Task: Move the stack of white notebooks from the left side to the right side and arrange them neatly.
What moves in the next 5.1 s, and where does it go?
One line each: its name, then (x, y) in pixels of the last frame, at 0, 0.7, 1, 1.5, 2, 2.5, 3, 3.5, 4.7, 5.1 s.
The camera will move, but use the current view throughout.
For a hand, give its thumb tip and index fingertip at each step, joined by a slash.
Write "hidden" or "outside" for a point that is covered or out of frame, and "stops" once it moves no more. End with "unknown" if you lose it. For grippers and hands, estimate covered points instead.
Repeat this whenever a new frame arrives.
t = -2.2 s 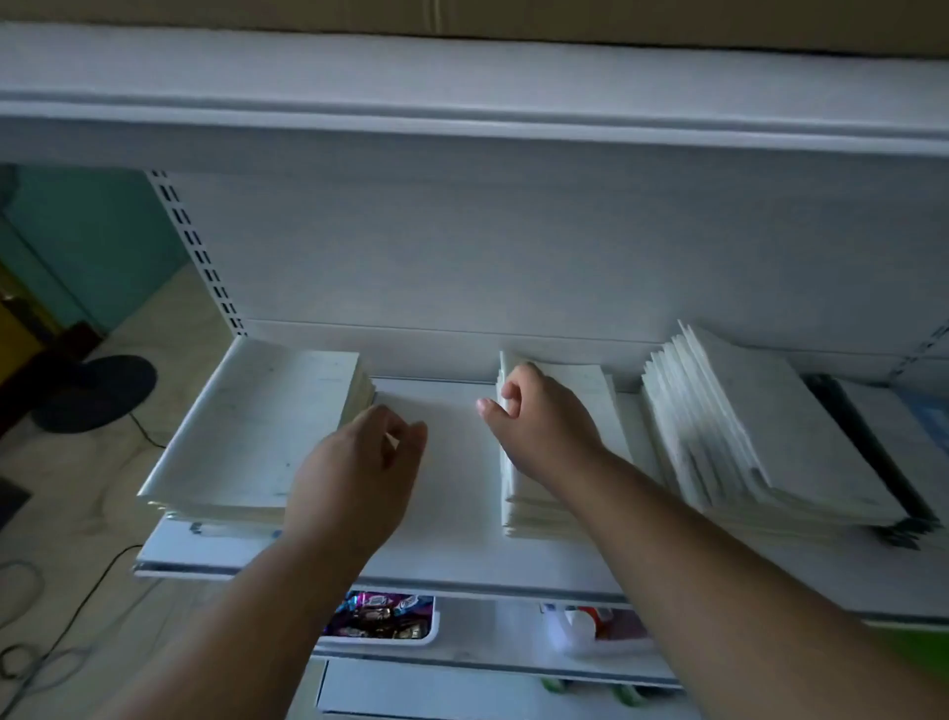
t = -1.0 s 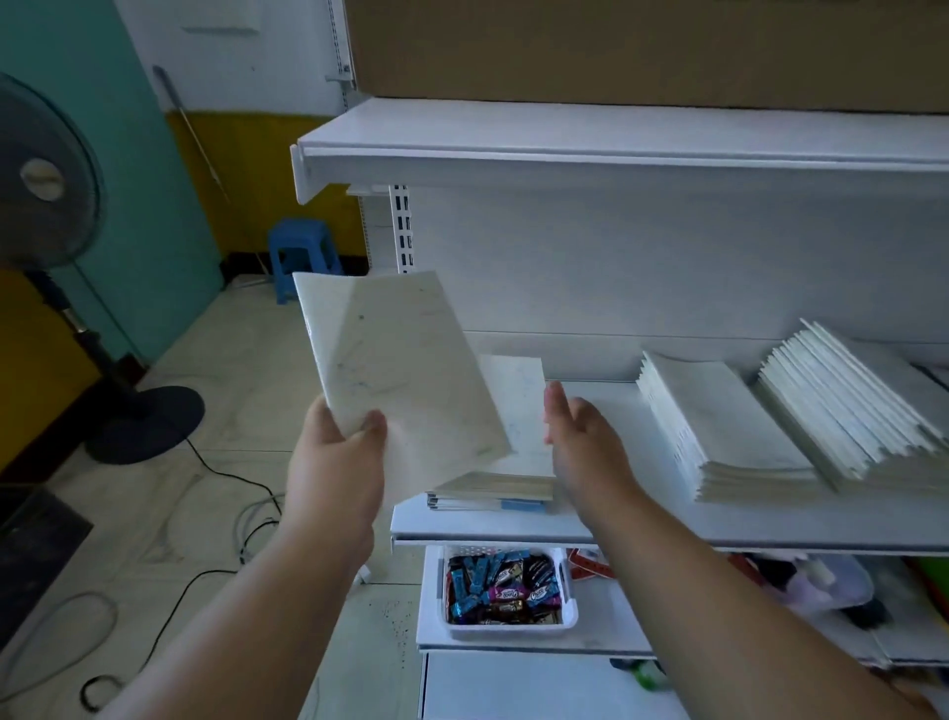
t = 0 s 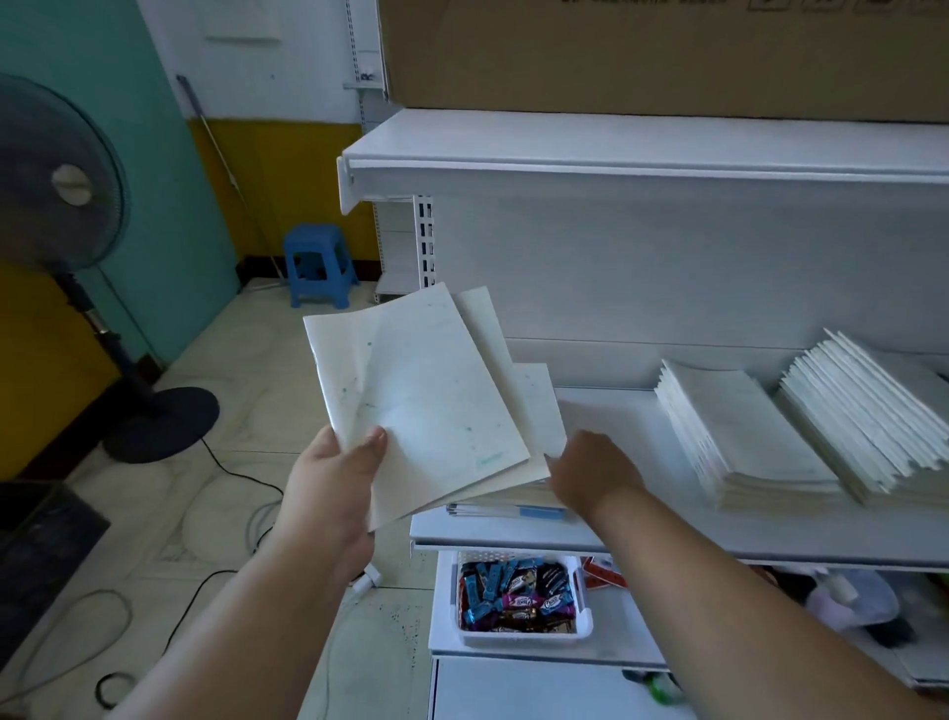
white notebook: (415, 401) (415, 400) (437, 400) (630, 418) (763, 407) (752, 425) stops
white notebook: (494, 383) (494, 388) (516, 381) hidden hidden hidden hidden hidden hidden hidden
white notebook: (538, 411) (545, 403) (557, 366) hidden hidden hidden hidden hidden hidden hidden
white notebook with blue marks: hidden hidden hidden (510, 419) (510, 419) (510, 419) (510, 419) (524, 420) (446, 366) (434, 398)
left hand: (381, 430)/(382, 416) (381, 426)/(382, 417) (405, 424)/(406, 406) (589, 429)/(587, 398) (722, 405)/(704, 406) (721, 406)/(695, 402) (555, 397)/(570, 394) (441, 407)/(446, 407) (415, 409)/(414, 390) (396, 434)/(402, 410)
right hand: (539, 450)/(569, 460) (578, 446)/(582, 444) (571, 432)/(568, 405) (710, 369)/(673, 408) (789, 380)/(794, 389) (778, 382)/(776, 366) (610, 415)/(634, 421) (579, 433)/(591, 436) (541, 399)/(520, 404) (542, 455)/(575, 461)

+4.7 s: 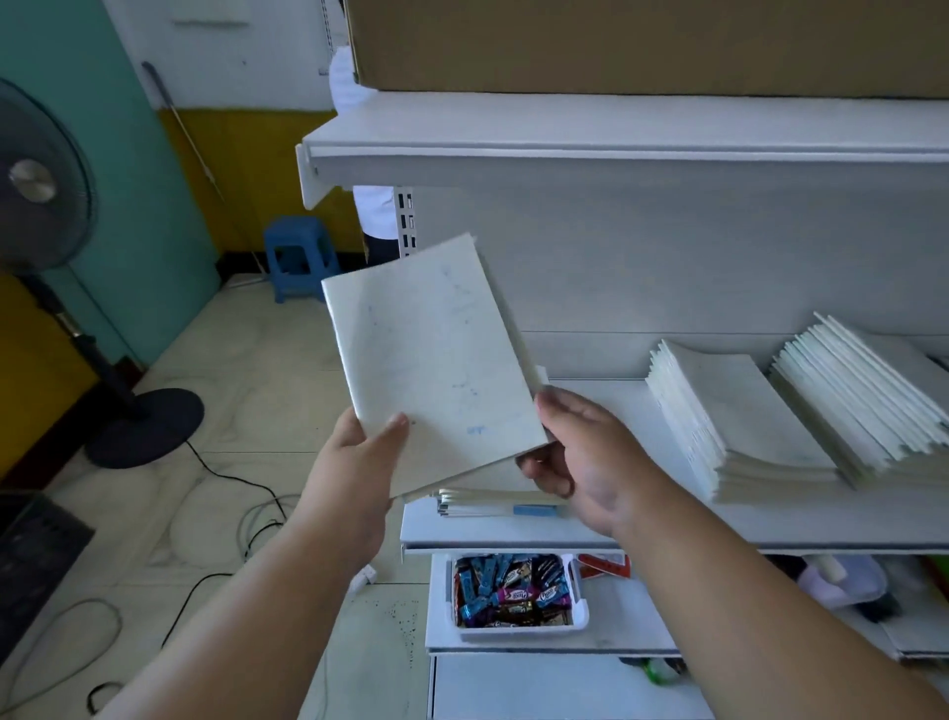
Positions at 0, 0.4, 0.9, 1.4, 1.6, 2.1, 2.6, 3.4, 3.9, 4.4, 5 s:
white notebook with blue marks: (432, 365) (420, 400) (416, 404) (561, 421) (693, 425) (755, 397) stops
white notebook: hidden (531, 414) (547, 399) hidden hidden hidden hidden hidden hidden hidden hidden
white notebook with pink marks: hidden hidden hidden hidden (488, 428) (488, 428) (488, 428) (501, 424) (536, 410) (447, 363) (428, 385)
white notebook: hidden hidden hidden hidden hidden hidden hidden hidden (454, 438) (454, 438) (544, 432)
left hand: (400, 412)/(399, 393) (382, 439)/(387, 414) (376, 438)/(382, 416) (512, 441)/(515, 410) (638, 438)/(642, 408) (701, 401)/(698, 406) (708, 385)/(681, 370) (410, 391)/(423, 367) (411, 406)/(415, 390) (398, 434)/(403, 427) (377, 447)/(390, 439)
right hand: (533, 397)/(510, 403) (535, 452)/(568, 456) (589, 415)/(593, 404) (655, 379)/(612, 413) (722, 366)/(729, 387) (761, 365)/(776, 367) (731, 366)/(753, 351) (540, 443)/(569, 451) (586, 416)/(602, 430) (545, 437)/(580, 457) (592, 425)/(606, 435)

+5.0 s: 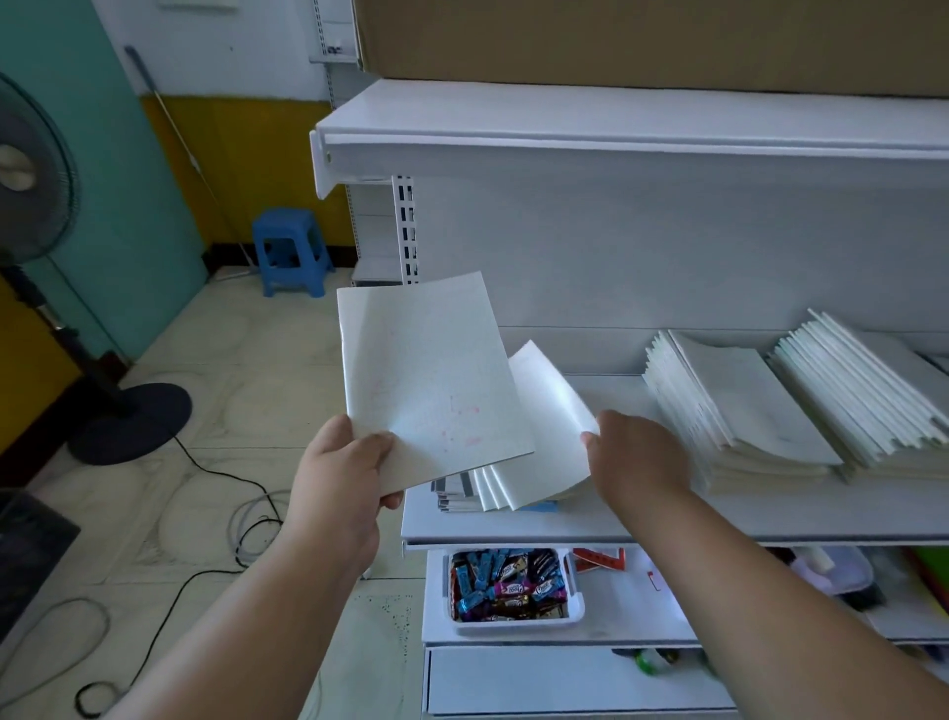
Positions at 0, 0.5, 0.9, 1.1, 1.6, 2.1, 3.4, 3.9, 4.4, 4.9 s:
white notebook with pink marks: (430, 380) (468, 390) (443, 382) (444, 386) (534, 396) (776, 362) (772, 392) (772, 392) (772, 392) hidden
white notebook: (549, 428) (382, 358) hidden hidden hidden hidden hidden hidden hidden hidden
white notebook: hidden (529, 494) (550, 438) (560, 427) hidden hidden hidden hidden hidden hidden
plain white notebook: hidden hidden hidden hidden hidden (572, 430) (523, 434) (515, 357) (605, 373) (795, 370)
left hand: (380, 443)/(393, 434) (424, 439)/(417, 410) (401, 438)/(400, 399) (404, 440)/(404, 404) (494, 439)/(477, 387) (733, 380)/(727, 370) (473, 429)/(479, 429) (429, 383)/(438, 399) (542, 406)/(555, 403) (744, 384)/(731, 396)
right hand: (593, 420)/(607, 430) (550, 391)/(535, 404) (556, 460)/(599, 452) (592, 421)/(598, 425) (621, 378)/(587, 402) (796, 321)/(816, 322) (553, 446)/(584, 443) (583, 400)/(591, 407) (659, 356)/(669, 362) (791, 322)/(805, 304)

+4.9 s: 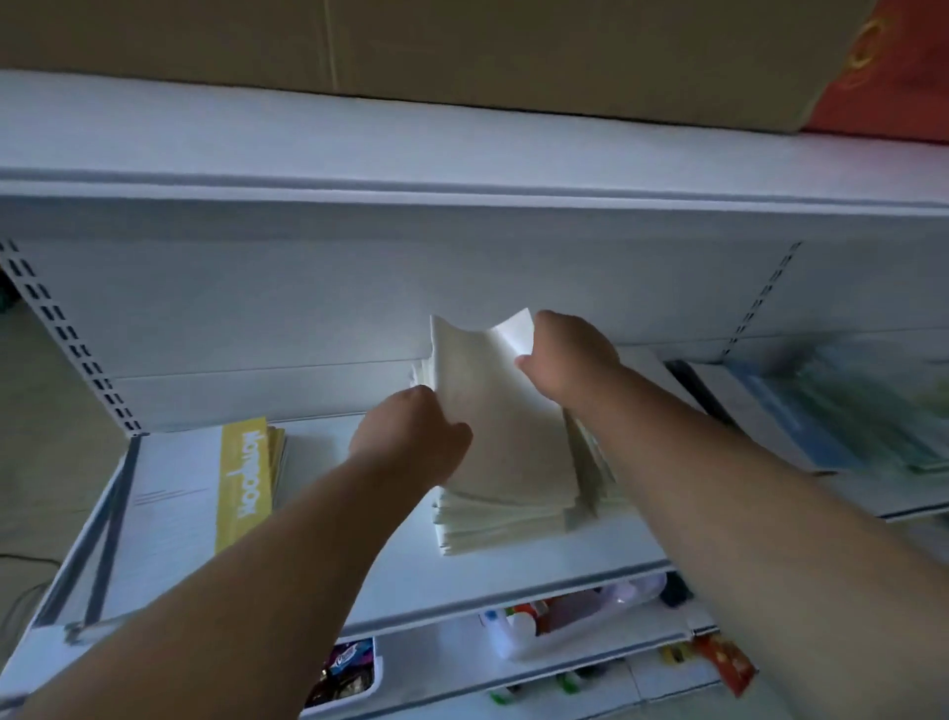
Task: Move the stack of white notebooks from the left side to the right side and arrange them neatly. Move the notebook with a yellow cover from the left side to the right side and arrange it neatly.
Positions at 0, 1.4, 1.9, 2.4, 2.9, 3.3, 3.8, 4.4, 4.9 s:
yellow-striped notebook: (185, 512) (177, 511) outside outside outside (58, 548) (605, 609) (908, 476) (820, 404)
yellow-striped notebook: hidden hidden (163, 524) (154, 471) (120, 500) hidden hidden hidden hidden
left hand: (450, 432)/(436, 447) outside outside outside outside (57, 570)/(67, 525) (508, 601)/(528, 546) (822, 485)/(842, 453) (769, 428)/(756, 416)
right hand: (522, 351)/(539, 329) (199, 536)/(278, 515) (155, 509)/(237, 522) (148, 501)/(141, 501) (274, 522)/(310, 522) (222, 521)/(191, 547) (684, 504)/(676, 524) (919, 432)/(934, 455) (792, 373)/(793, 371)

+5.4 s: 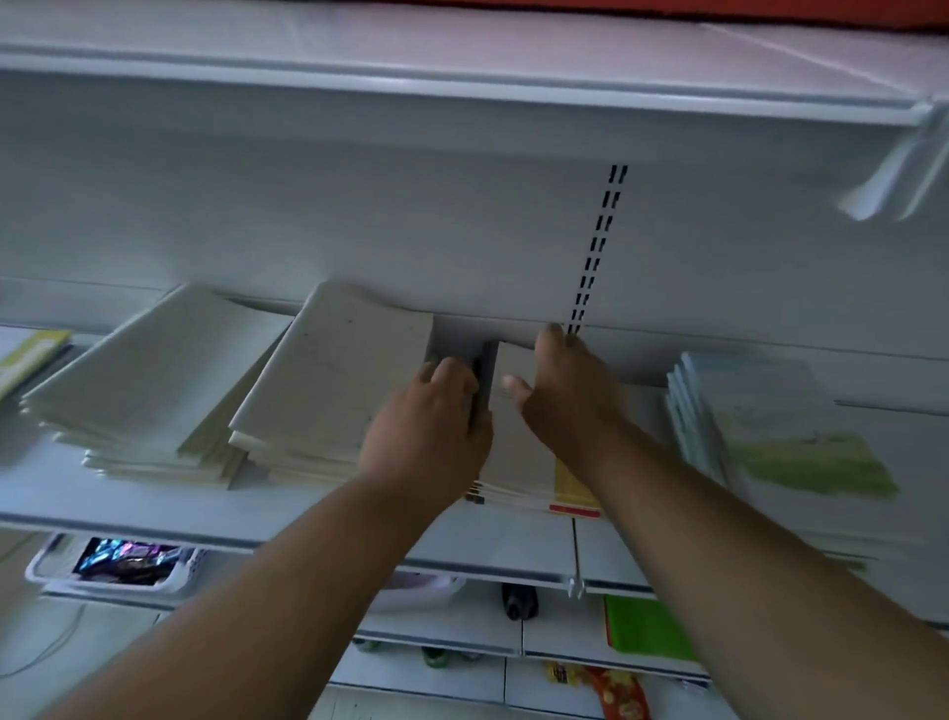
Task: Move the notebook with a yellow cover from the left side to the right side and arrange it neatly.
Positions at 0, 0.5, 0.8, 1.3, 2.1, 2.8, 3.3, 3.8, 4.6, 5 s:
yellow-striped notebook: hidden hidden hidden hidden hidden outside outside outside (517, 459) (548, 419)
left hand: (480, 402)/(468, 391) outside outside outside outside outside outside outside (437, 455)/(446, 474) (485, 424)/(486, 417)
right hand: (510, 374)/(540, 352) outside/(27, 409) outside outside/(21, 382) outside outside outside outside (577, 413)/(597, 430) (587, 398)/(598, 392)

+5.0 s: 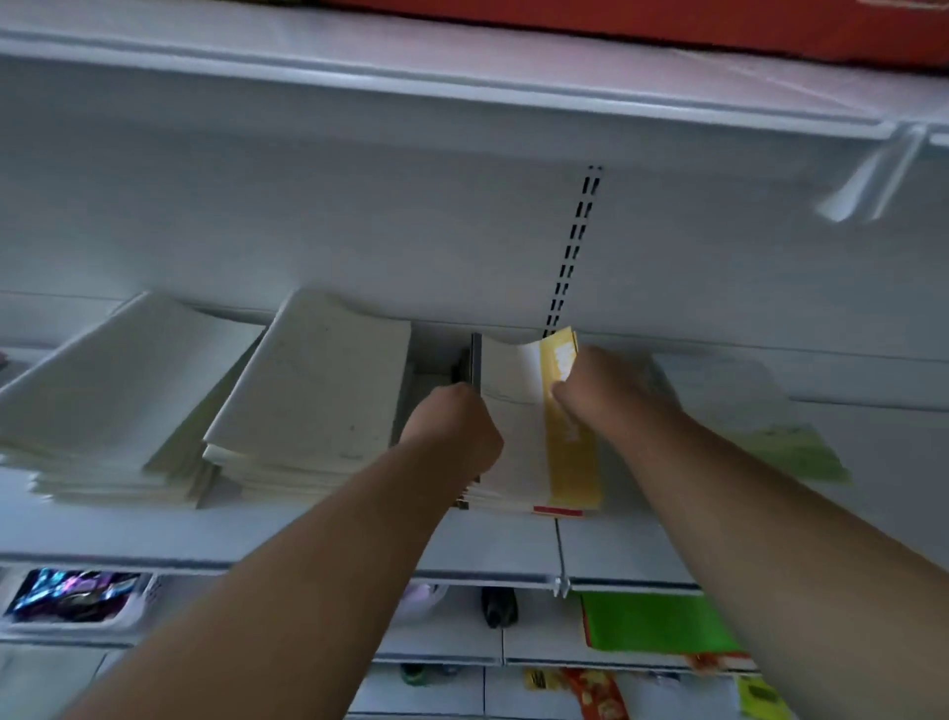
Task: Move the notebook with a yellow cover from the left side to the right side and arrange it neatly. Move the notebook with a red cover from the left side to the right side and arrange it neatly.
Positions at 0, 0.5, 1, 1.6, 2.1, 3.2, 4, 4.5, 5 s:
yellow-striped notebook: (531, 422) (483, 407) stops
red-striped notebook: outside outside outside outside outside outside outside (320, 573) (558, 462)
left hand: (471, 429)/(472, 422) (433, 407)/(418, 410) outside outside outside outside outside (92, 614)/(90, 616) (459, 462)/(469, 463)
right hand: (567, 401)/(577, 394) (478, 384)/(502, 372) outside outside outside outside outside (317, 523)/(330, 533) (606, 407)/(606, 437)

